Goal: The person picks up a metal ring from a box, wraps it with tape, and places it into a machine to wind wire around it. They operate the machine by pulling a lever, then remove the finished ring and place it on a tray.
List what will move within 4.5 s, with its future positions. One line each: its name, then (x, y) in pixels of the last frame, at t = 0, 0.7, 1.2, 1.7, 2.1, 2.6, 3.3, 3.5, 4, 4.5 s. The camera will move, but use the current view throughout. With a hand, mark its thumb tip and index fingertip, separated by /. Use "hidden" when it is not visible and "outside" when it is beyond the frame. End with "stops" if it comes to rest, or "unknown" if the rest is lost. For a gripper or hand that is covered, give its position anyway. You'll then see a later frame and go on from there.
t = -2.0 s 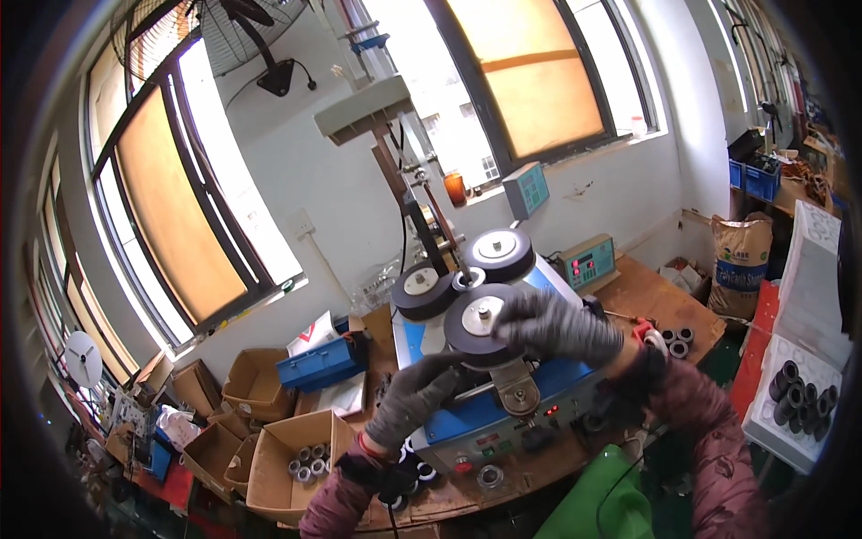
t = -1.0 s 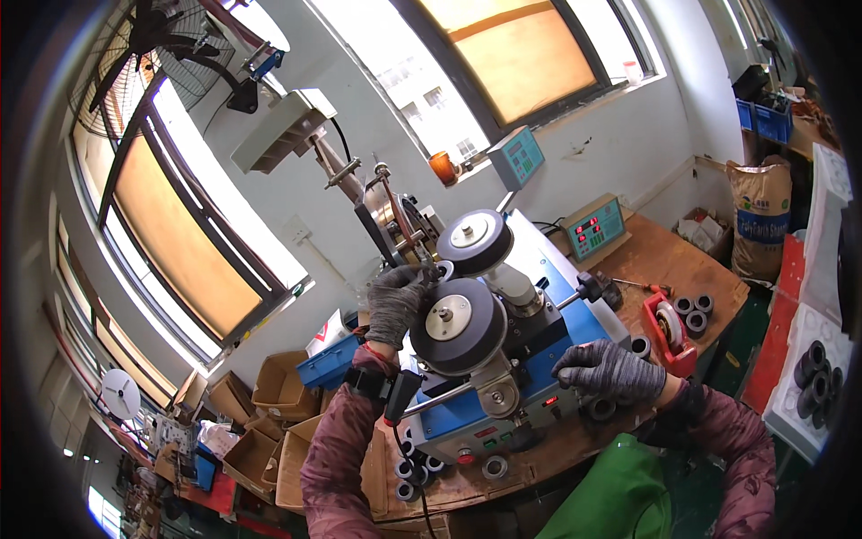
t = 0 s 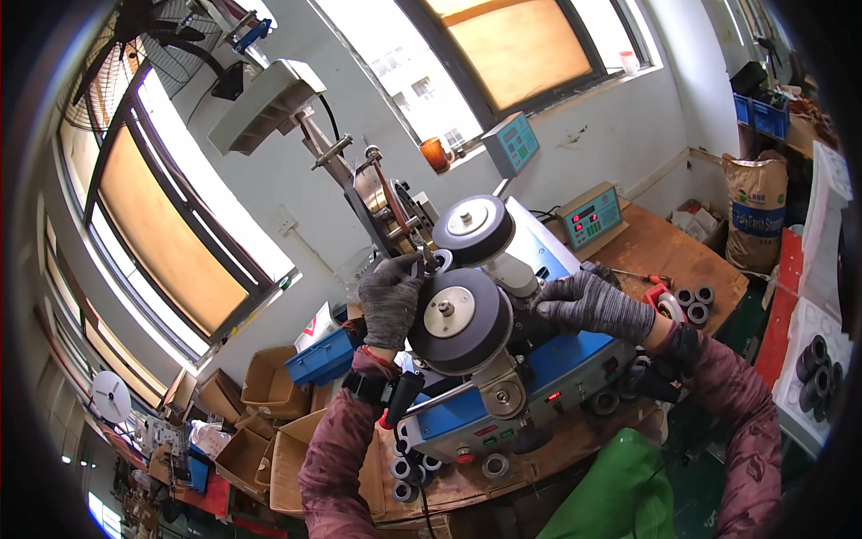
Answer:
left hand: (417, 268)/(417, 262) (432, 259)/(427, 248) (418, 345)/(405, 318) (423, 324)/(422, 300) (437, 248)/(428, 228) (431, 246)/(433, 239) (592, 485)/(601, 469) (605, 432)/(609, 416) (617, 369)/(610, 342) (624, 371)/(612, 353)
right hand: (539, 311)/(536, 311) (433, 234)/(431, 237) (444, 218)/(441, 216) (442, 220)/(437, 221) (446, 233)/(442, 231) (435, 244)/(435, 235) (446, 230)/(445, 225) (440, 230)/(437, 225) (440, 230)/(444, 226) (446, 228)/(446, 225)

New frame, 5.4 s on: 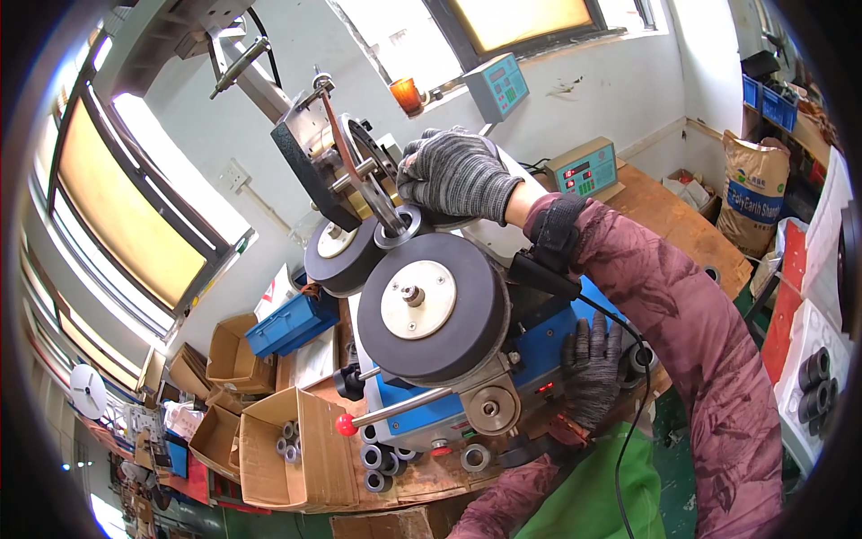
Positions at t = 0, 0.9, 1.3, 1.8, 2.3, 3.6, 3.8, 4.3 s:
small dark snips: hidden hidden hidden hidden hidden (581, 404) (578, 389) (563, 402)
left hand: (625, 362)/(611, 336) (621, 361)/(613, 328) (620, 359)/(610, 329) (620, 360)/(610, 334) (621, 361)/(611, 339) (480, 491)/(478, 474) (459, 486)/(455, 472) (485, 467)/(481, 452)
right hand: (406, 187)/(418, 182) (409, 185)/(418, 183) (413, 189)/(410, 187) (414, 188)/(413, 187) (406, 191)/(414, 188) (591, 419)/(593, 416) (576, 404)/(582, 403) (564, 414)/(569, 408)

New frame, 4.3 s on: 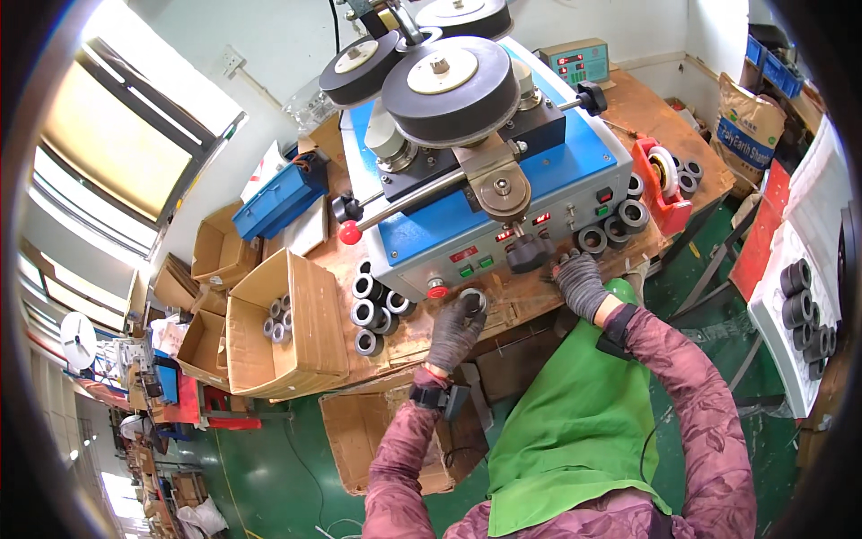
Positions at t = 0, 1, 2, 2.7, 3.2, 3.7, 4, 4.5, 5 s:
tape-wrapped metal ring: (471, 300) (520, 324) (599, 350) (596, 330) (389, 399) (348, 470) (396, 446) (401, 442) (431, 393)
small dark snips: (556, 261) (617, 288) hidden (653, 293) (575, 306) (446, 374) (414, 438) (427, 406) (538, 273)
left hand: (482, 317)/(479, 299) (515, 329)/(510, 306) (585, 347)/(570, 322) (569, 357)/(570, 330) (397, 402)/(399, 394) (358, 471)/(354, 464) (398, 447)/(403, 440) (400, 444)/(408, 438) (436, 398)/(436, 383)
right hand: (557, 273)/(562, 269) (605, 290)/(611, 295) (620, 335)/(611, 324) (621, 300)/(607, 298) (572, 312)/(561, 298) (472, 377)/(455, 370) (419, 430)/(429, 446) (436, 402)/(445, 418) (550, 287)/(556, 276)

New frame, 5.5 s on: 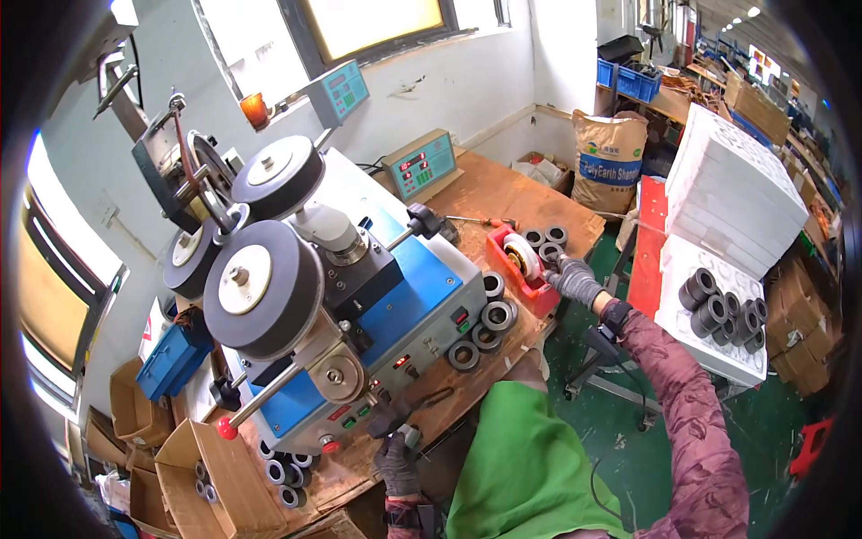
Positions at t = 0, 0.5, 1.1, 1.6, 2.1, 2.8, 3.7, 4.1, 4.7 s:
tape-wrapped metal ring: (408, 437) (408, 438) (404, 437) (404, 437) (433, 438) (468, 468) (501, 433) stops
left hand: (396, 435)/(401, 429) (395, 437)/(400, 429) (400, 437)/(404, 431) (398, 436)/(405, 430) (433, 443)/(431, 429) (469, 481)/(462, 468) (484, 449)/(477, 433) (473, 442)/(470, 433) (479, 442)/(461, 433)
right hand: (544, 273)/(550, 259) (562, 285)/(562, 281) (551, 279)/(553, 300) (545, 316)/(543, 321) (492, 434)/(492, 427) (478, 465)/(462, 442) (494, 430)/(487, 413) stops

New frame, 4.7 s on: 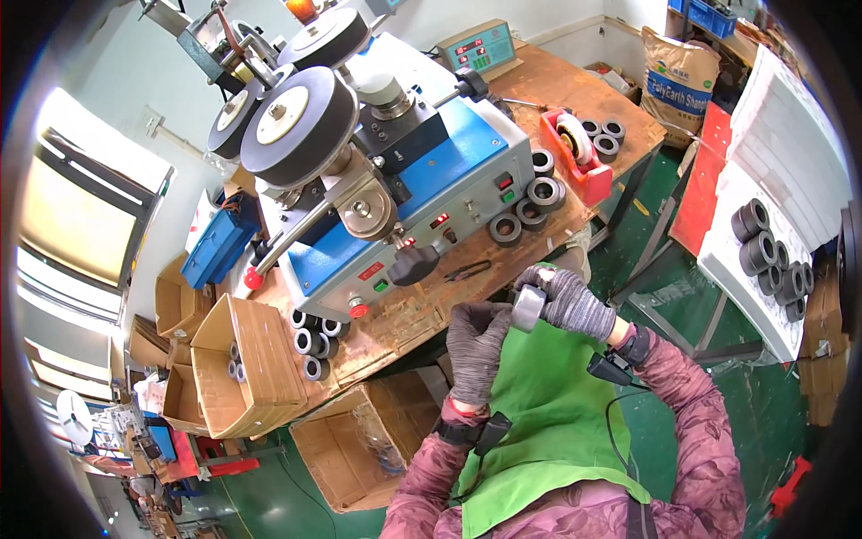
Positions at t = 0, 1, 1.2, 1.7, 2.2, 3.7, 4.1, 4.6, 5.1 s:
tape-wrapped metal ring: (528, 309) (502, 305) (475, 316) (465, 319) (468, 316) (418, 372) (234, 383) (229, 394) (240, 390)
left hand: (505, 318)/(488, 305) (509, 320)/(498, 301) (476, 329)/(473, 313) (468, 337)/(460, 318) (471, 334)/(464, 317) (454, 381)/(445, 351) (269, 388)/(273, 366) (239, 396)/(238, 391) (245, 396)/(247, 388)
right hand: (525, 308)/(522, 289) (541, 306)/(538, 302) (611, 185)/(609, 172) (594, 168)/(603, 152) (597, 176)/(608, 171) (451, 380)/(431, 333) (508, 314)/(503, 288) (674, 212)/(667, 217) (682, 236)/(677, 237)

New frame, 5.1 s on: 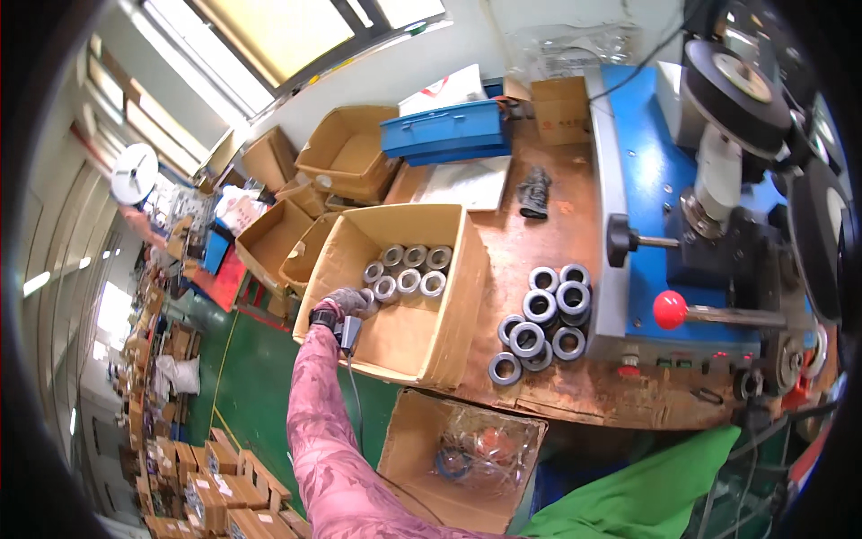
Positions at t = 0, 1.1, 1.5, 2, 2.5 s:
tape-wrapped metal ring: (364, 302) hidden hidden hidden (370, 319)
left hand: (361, 308)/(368, 299) (440, 352)/(418, 303) (428, 341)/(417, 301) (439, 334)/(421, 298) (436, 342)/(405, 325)

